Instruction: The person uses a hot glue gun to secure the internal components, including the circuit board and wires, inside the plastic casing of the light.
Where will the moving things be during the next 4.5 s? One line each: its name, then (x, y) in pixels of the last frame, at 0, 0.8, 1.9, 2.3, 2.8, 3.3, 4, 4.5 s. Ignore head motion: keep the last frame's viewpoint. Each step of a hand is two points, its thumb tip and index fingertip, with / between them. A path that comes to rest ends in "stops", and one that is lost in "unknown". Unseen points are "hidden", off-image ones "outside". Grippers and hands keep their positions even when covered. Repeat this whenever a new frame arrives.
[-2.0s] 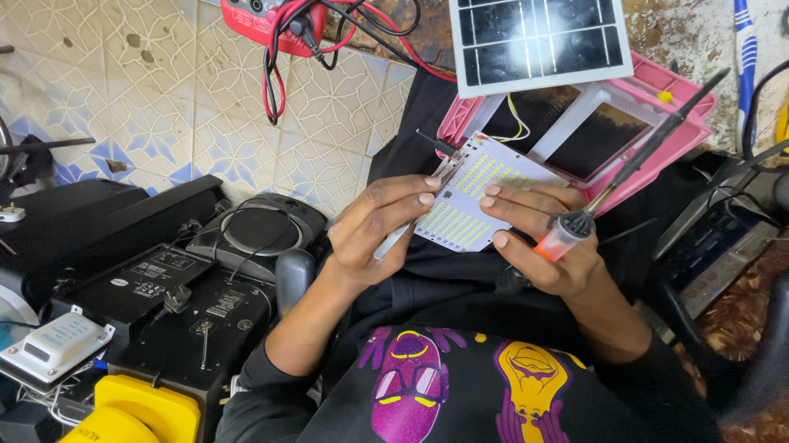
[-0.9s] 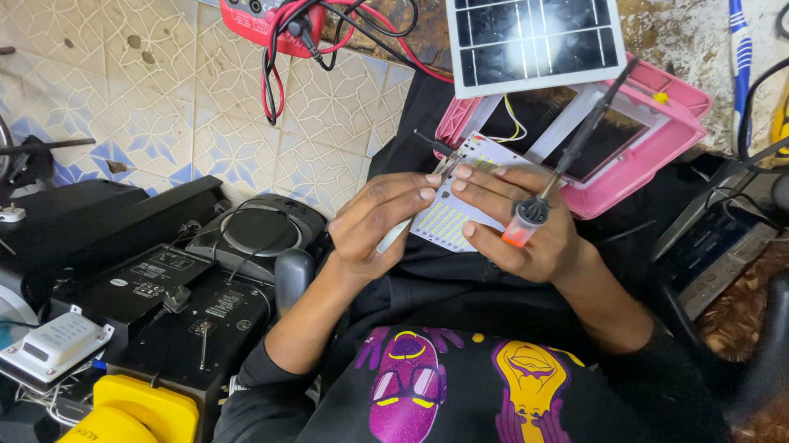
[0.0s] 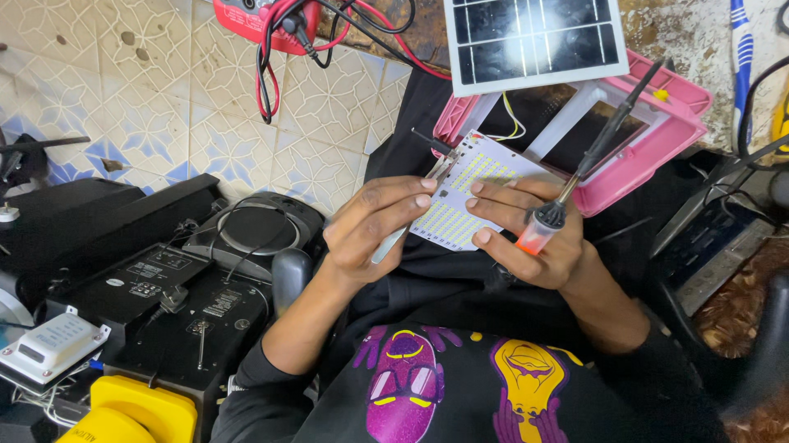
soldering iron with clear orange handle: (566, 192) (594, 225) (596, 238) (599, 250) (590, 249) (594, 220) (564, 157) (558, 149)
metal tweezers: (411, 214) (408, 214) (424, 229) (426, 230) (424, 233) (424, 243) (420, 241) (413, 241)
left hand: (415, 216)/(433, 209) (422, 216)/(429, 206) (423, 250)/(449, 225) (428, 242)/(445, 225) (431, 241)/(443, 227) (432, 247)/(449, 238) (425, 239)/(443, 234) (416, 239)/(438, 236)
right hand: (482, 241)/(474, 245) (511, 324)/(528, 293) (529, 346)/(553, 309) (555, 370)/(587, 329) (545, 364)/(577, 325) (494, 247)/(480, 230) (467, 191)/(459, 204) (469, 189)/(456, 198)

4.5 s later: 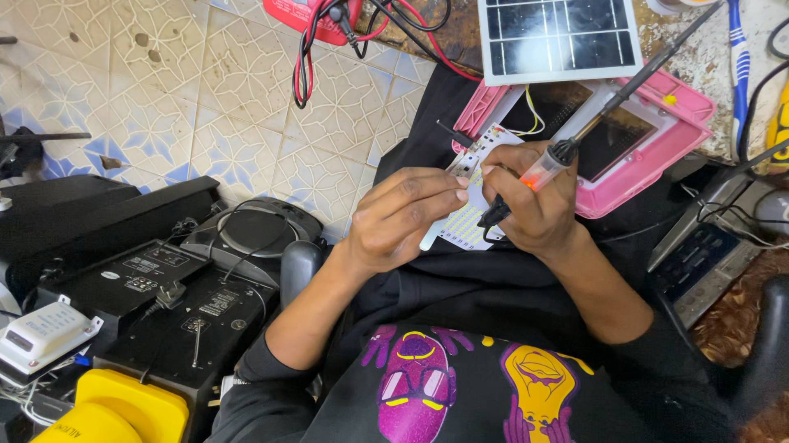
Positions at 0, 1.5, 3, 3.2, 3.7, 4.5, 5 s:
soldering iron with clear orange handle: (582, 133) (644, 205) (639, 199) (637, 198) (640, 203) (643, 196) (640, 192)
metal tweezers: (445, 210) (460, 198) (461, 197) (453, 194) (431, 174) (380, 189) (402, 176)
left hand: (449, 208)/(469, 206) (475, 188)/(489, 179) (469, 182)/(487, 173) (463, 179)/(479, 169) (447, 184)/(456, 161) (397, 179)/(411, 184) (425, 176)/(429, 169)
right hand: (494, 172)/(482, 179) (509, 257)/(532, 251) (513, 257)/(533, 248) (511, 258)/(532, 249) (518, 263)/(537, 254) (514, 262)/(535, 250) (513, 257)/(536, 246)

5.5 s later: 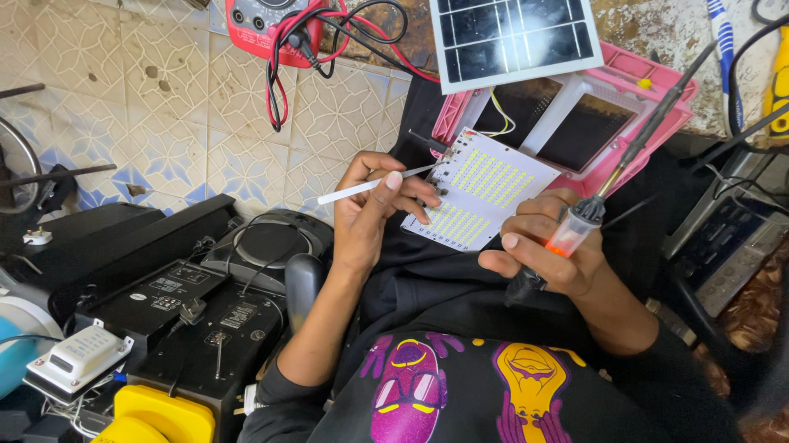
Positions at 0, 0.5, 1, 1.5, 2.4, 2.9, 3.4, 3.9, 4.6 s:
soldering iron with clear orange handle: (605, 187) (606, 188) (608, 188) (608, 188) (519, 173) (516, 160) (535, 169) stops
metal tweezers: (378, 183) (379, 178) (380, 177) (380, 175) (382, 181) (381, 181) (381, 185) (384, 191) (392, 199)
left hand: (395, 183)/(401, 174) (396, 181)/(404, 173) (397, 179)/(403, 171) (397, 180)/(402, 171) (402, 184)/(405, 175) (402, 184)/(405, 175) (403, 186)/(404, 177) (412, 191)/(407, 180) (427, 196)/(412, 185)
right hand: (487, 262)/(505, 250) (488, 264)/(506, 251) (490, 264)/(507, 250) (491, 264)/(508, 250) (469, 231)/(459, 229) (472, 224)/(454, 218) (476, 235)/(460, 225) (476, 234)/(462, 228) (479, 237)/(467, 235)

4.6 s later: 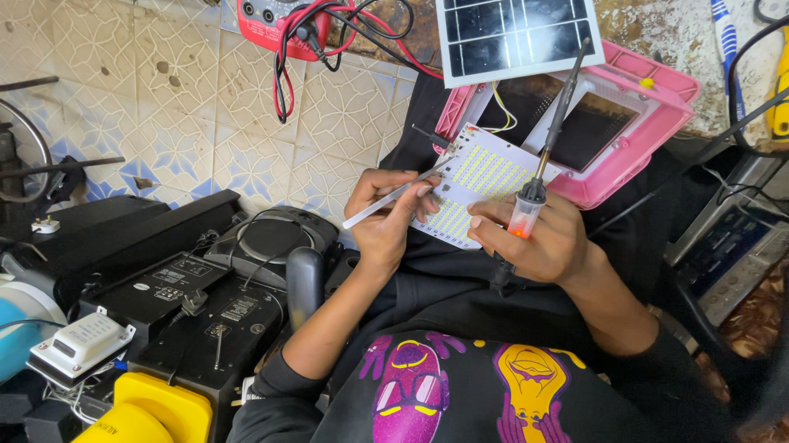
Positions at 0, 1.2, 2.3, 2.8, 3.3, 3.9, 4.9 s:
metal tweezers: (396, 193) (393, 189) (388, 183) (386, 181) (392, 185) (367, 172) (398, 181)
left hand: (430, 191)/(417, 179) (416, 187)/(411, 176) (409, 182)/(411, 172) (409, 181)/(410, 170) (416, 186)/(416, 175) (380, 176)/(396, 164) (418, 167)/(426, 173)
right hand: (481, 231)/(469, 229) (484, 227)/(471, 227) (481, 230)/(471, 227) (485, 227)/(473, 226) (483, 228)/(474, 227) (491, 226)/(477, 227) (499, 229)/(485, 230)

